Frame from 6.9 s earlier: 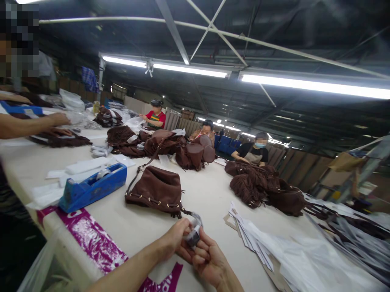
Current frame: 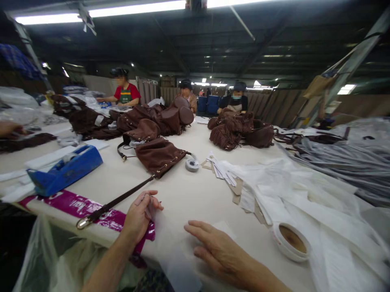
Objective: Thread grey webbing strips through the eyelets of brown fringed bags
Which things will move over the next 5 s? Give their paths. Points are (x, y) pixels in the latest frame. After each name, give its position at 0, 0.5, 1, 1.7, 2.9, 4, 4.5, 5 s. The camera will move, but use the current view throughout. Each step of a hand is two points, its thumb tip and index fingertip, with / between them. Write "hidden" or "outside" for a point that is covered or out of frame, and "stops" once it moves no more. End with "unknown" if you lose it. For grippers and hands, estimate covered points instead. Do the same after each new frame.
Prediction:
small translucent plastic sleeve: (183, 260) hidden hidden hidden (200, 194) hidden (129, 235) (128, 238)
white tape roll: (292, 241) (292, 241) (292, 241) (279, 202) (277, 204) hidden hidden hidden
right hand: (199, 253)/(187, 232) (202, 229)/(208, 226) (300, 210)/(297, 213) (290, 217)/(283, 217) (219, 194)/(216, 189) unknown

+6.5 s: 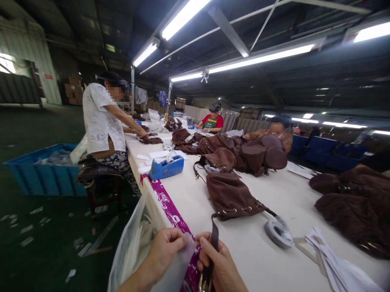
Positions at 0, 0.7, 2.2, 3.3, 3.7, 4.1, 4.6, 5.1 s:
small translucent plastic sleeve: (179, 264) (180, 286) (198, 275) (209, 264) (215, 263) (211, 269) (207, 269) (212, 276)
left hand: (188, 240)/(183, 250) (192, 268)/(187, 270) (205, 244)/(205, 255) (214, 257)/(212, 238) (221, 248)/(219, 235) (218, 247)/(219, 238) (216, 246)/(212, 225) (214, 258)/(221, 247)
right hand: (202, 238)/(199, 244) (221, 229)/(220, 211) (212, 232)/(208, 223) (215, 236)/(210, 235) (219, 235)/(218, 239) (213, 240)/(213, 241) (226, 246)/(224, 260) (218, 253)/(220, 267)

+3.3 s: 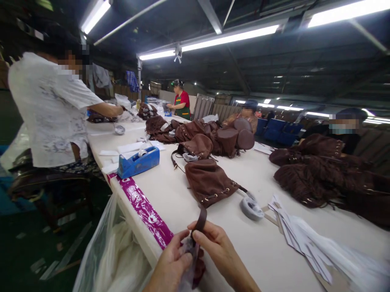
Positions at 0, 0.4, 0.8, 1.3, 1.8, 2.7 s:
small translucent plastic sleeve: (189, 264) (195, 263) (190, 270) (186, 271) (192, 278) (178, 264)
left hand: (193, 255)/(191, 231) (200, 245)/(198, 228) (197, 245)/(199, 230) (195, 245)/(191, 218) (193, 259)/(200, 241) (189, 227)/(186, 232)
right hand: (193, 233)/(189, 232) (197, 232)/(197, 235) (192, 239)/(192, 238) (205, 242)/(204, 253) (198, 250)/(200, 263) (190, 239)/(195, 254)

